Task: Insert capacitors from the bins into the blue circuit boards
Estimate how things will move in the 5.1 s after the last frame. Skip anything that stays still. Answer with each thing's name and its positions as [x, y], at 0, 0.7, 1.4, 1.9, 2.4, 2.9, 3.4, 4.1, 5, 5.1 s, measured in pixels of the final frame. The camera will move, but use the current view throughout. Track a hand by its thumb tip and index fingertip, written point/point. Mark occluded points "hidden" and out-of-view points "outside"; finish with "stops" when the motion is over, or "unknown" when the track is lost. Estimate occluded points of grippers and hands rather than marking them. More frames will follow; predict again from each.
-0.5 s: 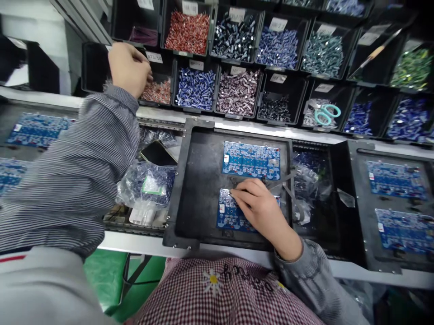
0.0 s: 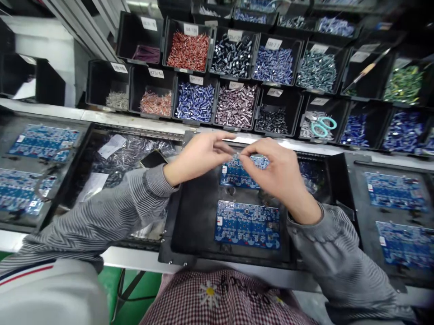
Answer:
bunch of blue capacitors: hidden hidden [241, 181] [243, 244] [232, 234] [236, 243] [245, 247] [252, 243] [252, 224] [252, 227]
right hand: [243, 156]/[240, 160] [238, 152]/[235, 158] [278, 203]/[269, 199] [250, 254]/[242, 249] [242, 248]/[234, 245] [246, 253]/[239, 249] [260, 249]/[253, 245] [264, 251]/[253, 247] [278, 250]/[273, 249] [278, 249]/[272, 248]

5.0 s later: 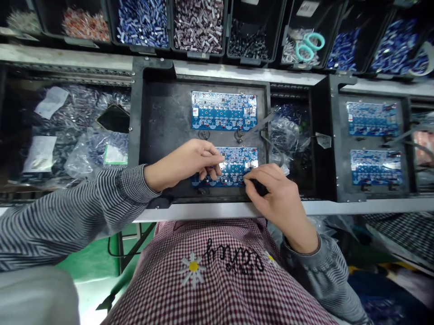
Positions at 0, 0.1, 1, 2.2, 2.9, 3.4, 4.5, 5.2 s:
bunch of blue capacitors: [221, 161] [221, 163] [201, 126] [203, 119] hidden hidden hidden hidden
bunch of brown capacitors: hidden hidden hidden hidden outside [199, 4] [261, 85] [250, 90]
left hand: [226, 161]/[224, 164] [227, 165]/[222, 168] [203, 127]/[201, 134] [202, 119]/[209, 122] [201, 20]/[205, 14] [202, 2]/outside [257, 91]/[266, 91] [252, 92]/[255, 92]
right hand: [249, 182]/[244, 183] [248, 181]/[243, 182] [210, 115]/[205, 120] [227, 117]/[219, 120] [248, 104]/[239, 100] [245, 115]/[240, 120] [272, 86]/[263, 86] [266, 89]/[258, 87]

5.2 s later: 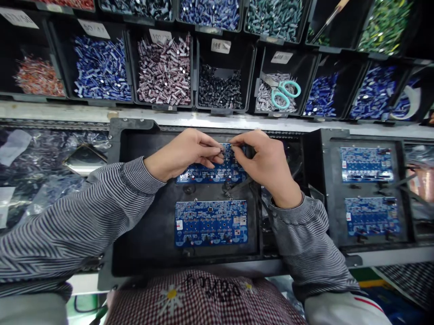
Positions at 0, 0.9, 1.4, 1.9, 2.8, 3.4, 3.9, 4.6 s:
bunch of brown capacitors: [221, 150] [219, 151] [225, 167] [230, 212] hidden hidden hidden hidden
bunch of small black capacitors: hidden hidden hidden hidden [230, 90] [233, 152] [236, 207] [233, 212]
left hand: [223, 153]/[227, 152] [226, 149]/[222, 165] [226, 170]/[231, 176] [231, 218]/[225, 223] [222, 103]/[228, 97] unknown
right hand: [238, 149]/[230, 146] [241, 151]/[238, 155] [235, 173]/[228, 171] [239, 216]/[235, 217] [255, 203]/[249, 201] [247, 215]/[239, 209] [249, 221]/[242, 217] [246, 213]/[238, 209]

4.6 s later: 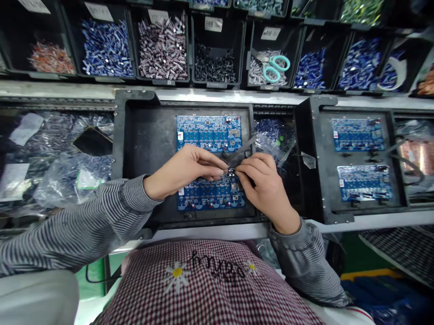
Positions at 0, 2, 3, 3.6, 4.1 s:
bunch of blue-violet capacitors: hidden outside [224, 109] [220, 112] [218, 113]
left hand: [225, 174]/[231, 169] outside [227, 114]/[228, 118] [223, 113]/[223, 118] [218, 113]/[222, 118]
right hand: [240, 175]/[233, 172] [236, 111]/[231, 116] [231, 110]/[224, 109] [235, 110]/[231, 113] [235, 110]/[232, 114]

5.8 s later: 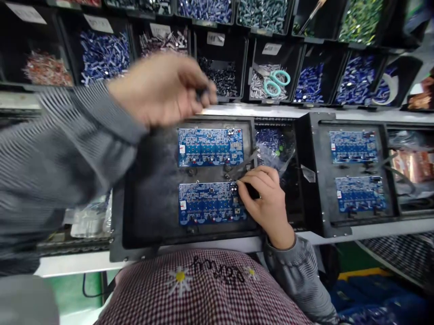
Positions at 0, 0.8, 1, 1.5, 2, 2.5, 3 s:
bunch of dark capacitors: [204, 94] [235, 192] [231, 196] [221, 205] [180, 191] [179, 191] [174, 179]
left hand: [200, 98]/[214, 124] [230, 196]/[238, 199] [234, 199]/[237, 198] [222, 210]/[230, 200] [183, 192]/[185, 200] [178, 194]/[187, 193] [175, 181]/[179, 186]
right hand: [241, 184]/[238, 186] [245, 200]/[239, 195] [248, 195]/[242, 193] [231, 212]/[225, 208] [185, 222]/[180, 224] [181, 225]/[175, 223] [182, 159]/[180, 161]

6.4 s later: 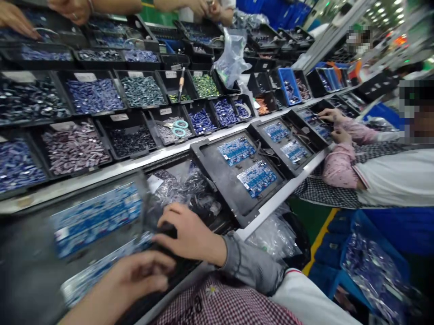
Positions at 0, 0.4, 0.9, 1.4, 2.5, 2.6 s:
right hand: [159, 235]/[163, 227] [158, 238]/[149, 236] [122, 257]/[118, 263] stops

